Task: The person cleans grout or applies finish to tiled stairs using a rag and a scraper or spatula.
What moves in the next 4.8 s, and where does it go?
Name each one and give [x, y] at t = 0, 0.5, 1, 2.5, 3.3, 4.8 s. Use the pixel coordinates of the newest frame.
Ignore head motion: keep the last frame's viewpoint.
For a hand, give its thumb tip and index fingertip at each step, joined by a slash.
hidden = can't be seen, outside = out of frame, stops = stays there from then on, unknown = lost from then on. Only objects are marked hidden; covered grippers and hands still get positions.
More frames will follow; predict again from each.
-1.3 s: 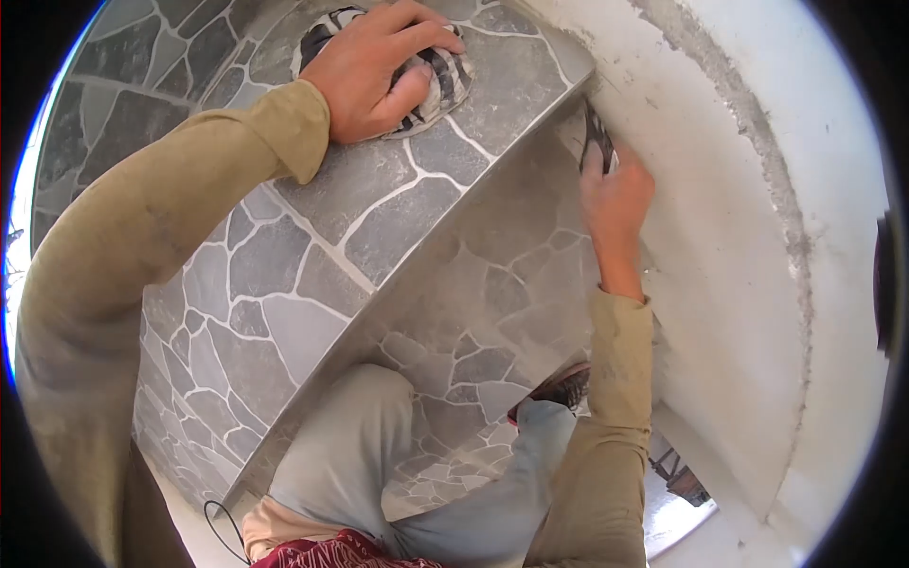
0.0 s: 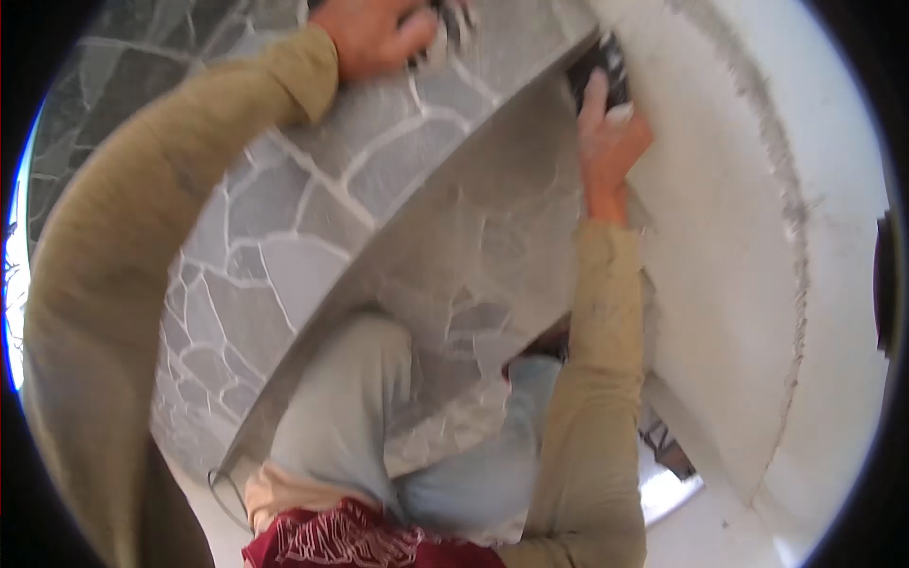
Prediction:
black and white striped rag: [426, 28] [431, 42] [435, 55] [334, 40] [214, 259] [214, 259]
flat metal scraper with white grip: [602, 77] [624, 182] [629, 284] [662, 133] [613, 44] [578, 12]

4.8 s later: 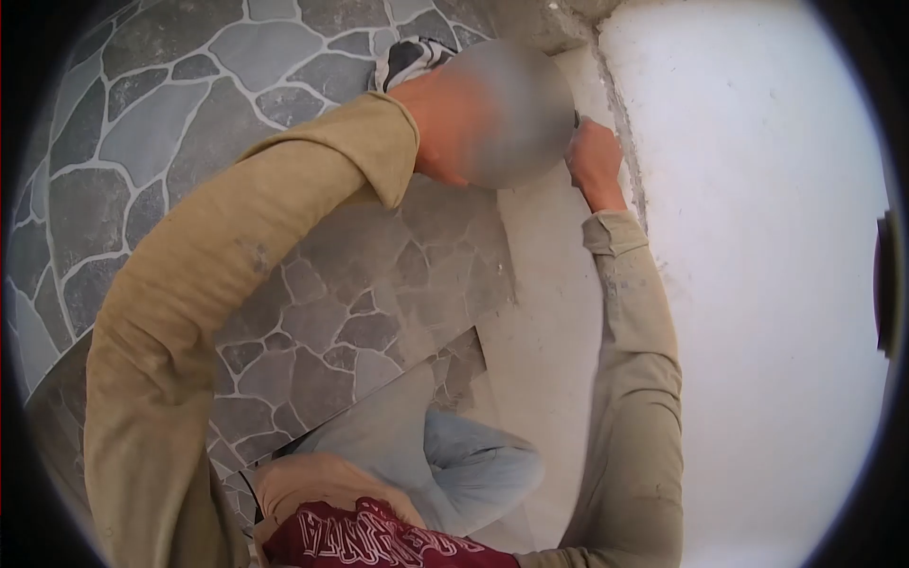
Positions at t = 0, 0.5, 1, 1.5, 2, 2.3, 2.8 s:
black and white striped rag: [413, 62] [413, 62] [413, 66] [468, 153] [465, 154] stops
flat metal scraper with white grip: [577, 139] [590, 146] [586, 110] [574, 92] [572, 94] [565, 98] [568, 89]
left hand: [453, 162]/[491, 127] [456, 164]/[481, 143] [458, 160]/[492, 136] [454, 161]/[485, 135] stops
right hand: [584, 135]/[588, 138] [582, 127]/[590, 132] [584, 94]/[590, 97] [574, 69]/[580, 69] [575, 81]/[582, 80] [565, 78]/[573, 75] [570, 71]/[574, 67]

